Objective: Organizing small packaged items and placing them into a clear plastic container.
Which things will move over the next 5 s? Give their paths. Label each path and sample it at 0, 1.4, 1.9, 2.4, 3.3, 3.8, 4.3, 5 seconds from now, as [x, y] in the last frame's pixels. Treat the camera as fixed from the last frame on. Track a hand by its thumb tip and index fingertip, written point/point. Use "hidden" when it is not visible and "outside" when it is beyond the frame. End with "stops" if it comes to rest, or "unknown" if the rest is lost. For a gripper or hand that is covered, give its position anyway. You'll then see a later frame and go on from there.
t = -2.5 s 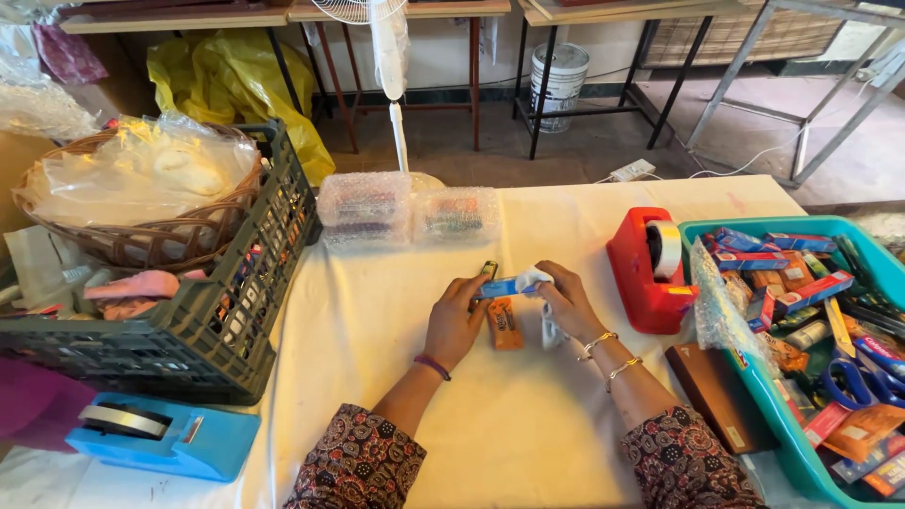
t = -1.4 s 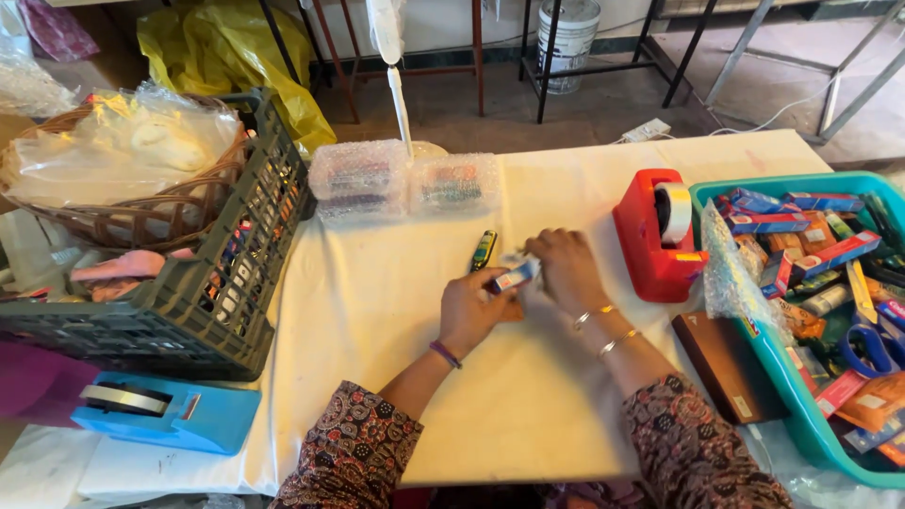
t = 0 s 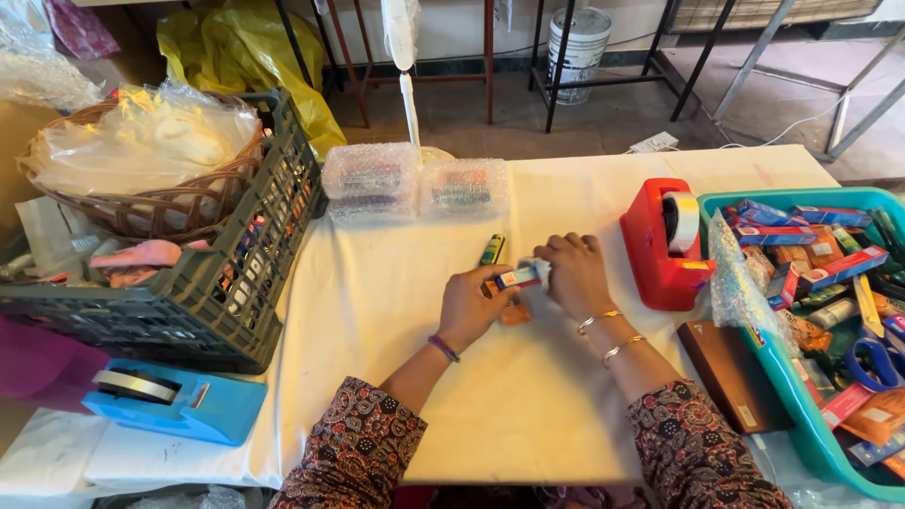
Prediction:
small red and blue toothpaste box: [516, 277] [507, 273] [500, 261] [478, 242] [488, 271] [512, 273] [515, 275] [501, 288]
white-grey wiping cloth: [540, 271] [525, 276] [524, 273] [528, 263] [525, 270] [524, 274] [526, 272] [511, 290]
left hand: [517, 291]/[510, 270] [521, 292]/[512, 266] [503, 273]/[487, 247] [486, 259]/[482, 250] [525, 317]/[499, 242] [507, 287]/[504, 254] [510, 291]/[492, 244] [512, 296]/[502, 243]
right hand: [550, 275]/[537, 261] [511, 298]/[511, 274] [504, 272]/[498, 259] [508, 274]/[518, 254] [505, 312]/[509, 300] [532, 278]/[535, 258] [538, 277]/[539, 260] [522, 287]/[520, 272]

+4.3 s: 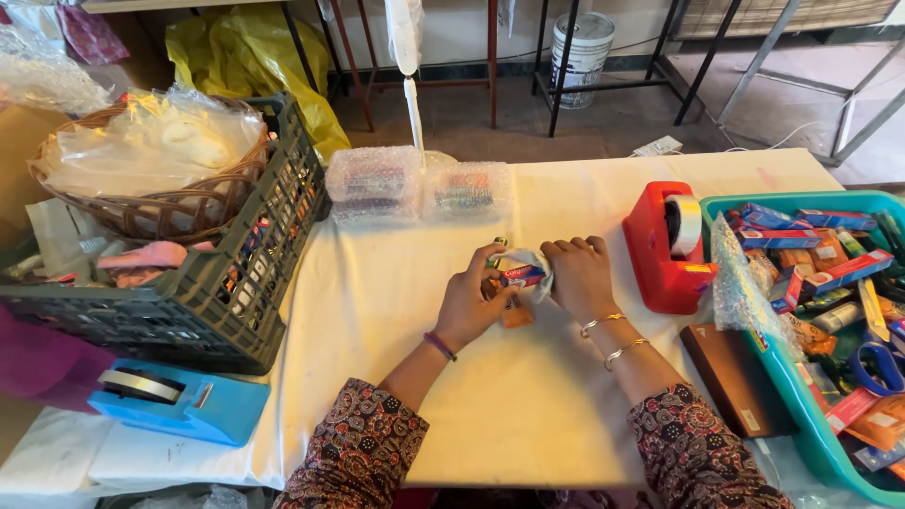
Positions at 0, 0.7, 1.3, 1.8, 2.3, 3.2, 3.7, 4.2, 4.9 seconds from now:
small red and blue toothpaste box: [520, 274] [506, 286] [504, 286] [505, 286] [506, 284] [515, 262] [516, 251] [489, 235] [505, 232]
white-grey wiping cloth: [532, 271] [516, 289] [519, 289] [519, 290] [519, 284] [548, 254] [559, 241] [502, 269] [513, 266]
left hand: [515, 290]/[497, 242] [518, 294]/[508, 242] [516, 297]/[512, 241] [514, 298]/[515, 246] [516, 296]/[517, 250] [508, 279]/[497, 252] [514, 276]/[508, 263] [488, 264]/[488, 255] [495, 290]/[500, 259]
right hand: [543, 276]/[545, 259] [527, 286]/[525, 271] [528, 284]/[525, 268] [531, 286]/[525, 267] [531, 283]/[526, 264] [541, 248]/[545, 242] [570, 243]/[567, 235] [493, 283]/[489, 262] [513, 263]/[511, 252]

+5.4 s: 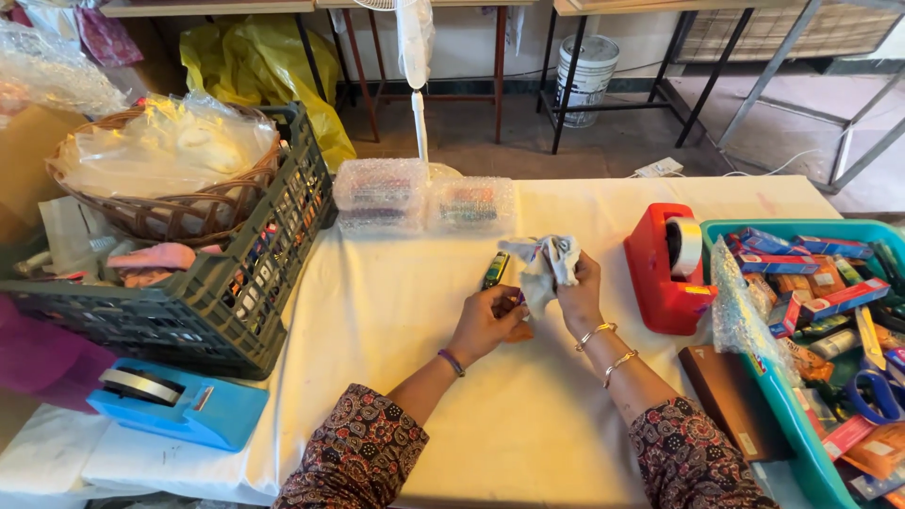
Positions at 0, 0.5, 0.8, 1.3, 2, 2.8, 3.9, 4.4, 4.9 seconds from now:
small red and blue toothpaste box: [522, 293] [521, 283] [521, 277] [520, 267] [475, 256] stops
white-grey wiping cloth: [544, 264] [538, 266] [536, 268] [562, 263] [536, 279] [492, 287] [517, 280] [498, 276] [508, 254]
small orange packet: [518, 328] [518, 328] [518, 328] [518, 328] [509, 289] hidden [490, 277] [484, 277] hidden
left hand: [526, 309]/[521, 296] [524, 307]/[520, 300] [521, 307]/[520, 300] [515, 298]/[511, 281] [504, 303]/[504, 270] [476, 283]/[484, 267] [484, 274]/[485, 248] [480, 276]/[480, 246] [477, 284]/[472, 247]
right hand: [549, 253]/[545, 252] [538, 259]/[536, 252] [540, 252]/[537, 247] [569, 255]/[564, 246] [519, 290]/[517, 273] [498, 328]/[478, 275] [524, 298]/[510, 246] [524, 301]/[501, 253] [518, 304]/[483, 265]

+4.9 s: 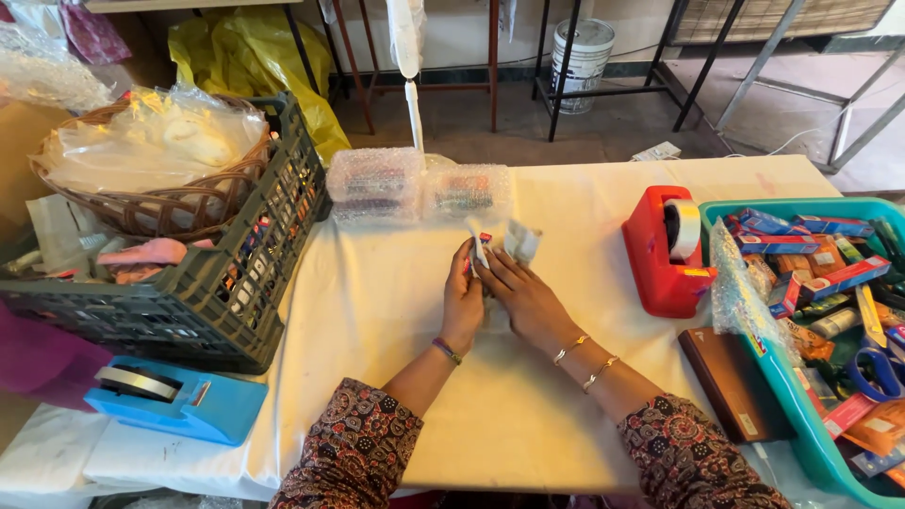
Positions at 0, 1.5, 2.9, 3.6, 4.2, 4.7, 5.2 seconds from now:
white-grey wiping cloth: [509, 247] [496, 269] [529, 280] [521, 286] [543, 285] [572, 268] [501, 311]
left hand: [478, 278]/[472, 241] [481, 279]/[480, 273] [475, 290]/[455, 233] [503, 287]/[494, 268] [513, 319]/[498, 312] [416, 313]/[414, 304] [489, 331]/[501, 289]
right hand: [520, 298]/[483, 259] [504, 297]/[484, 255] [503, 309]/[481, 263] [507, 293]/[523, 288] [553, 326]/[529, 273] [577, 262]/[581, 246] [493, 341]/[498, 288]

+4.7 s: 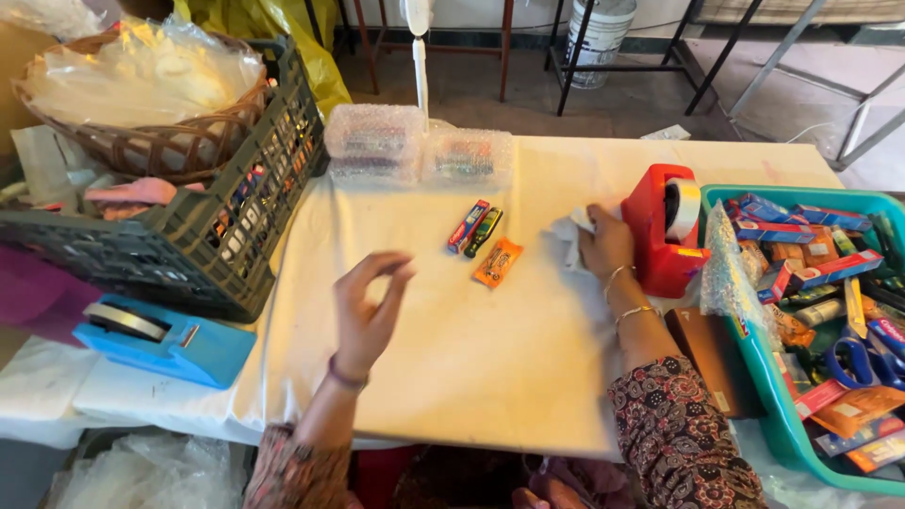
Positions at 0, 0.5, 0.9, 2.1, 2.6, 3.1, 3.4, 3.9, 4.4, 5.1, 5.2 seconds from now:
white-grey wiping cloth: [571, 238] [494, 271] [505, 273] [509, 287] [513, 287] [512, 283] [512, 284] [513, 275] [504, 265] [481, 241] [469, 228]
clear plastic container with lid: hidden hidden hidden hidden hidden hidden [606, 315] [606, 315] [594, 277] [525, 231] [513, 227]
left hand: [408, 268]/[407, 258] [481, 292]/[496, 251] [493, 294]/[512, 261] [494, 298]/[511, 266] [494, 300]/[514, 267] [494, 296]/[515, 262] [493, 295]/[514, 263] [505, 287]/[513, 257] [509, 265]/[492, 255] [468, 245]/[465, 211] [460, 240]/[461, 210]
right hand: [577, 232]/[582, 216] [483, 299]/[491, 247] [741, 357]/[775, 328] unknown

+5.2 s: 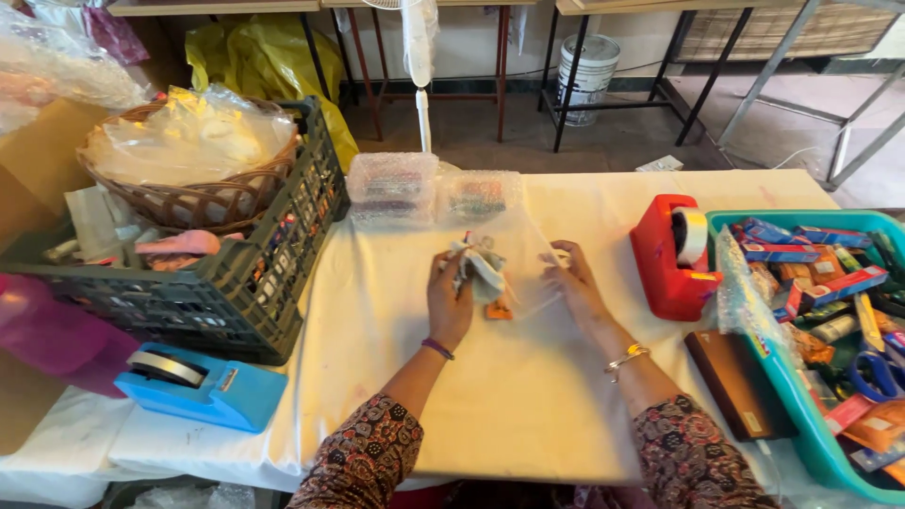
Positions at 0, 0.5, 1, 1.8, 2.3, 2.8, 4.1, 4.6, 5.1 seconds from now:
white-grey wiping cloth: [479, 267] [476, 219] [470, 236] [546, 270] [494, 239] [466, 238] [433, 229] [467, 232] [529, 261]
clear plastic container with lid: [520, 264] [493, 255] [490, 254] [512, 233] [504, 257] [492, 263] [482, 259] [498, 251] [531, 220]
left hand: [471, 279]/[471, 250] [495, 231]/[484, 198] [477, 246]/[474, 206] [535, 273]/[540, 233] [504, 255]/[494, 219] [481, 246]/[471, 207] [450, 232]/[434, 203] [477, 243]/[464, 207] [535, 264]/[520, 224]
right hand: [550, 268]/[551, 250] [516, 273]/[514, 250] [521, 273]/[515, 247] [544, 261]/[537, 239] [527, 272]/[520, 248] [524, 270]/[513, 254] [493, 314]/[498, 255] [512, 290]/[519, 240] [549, 266]/[561, 223]

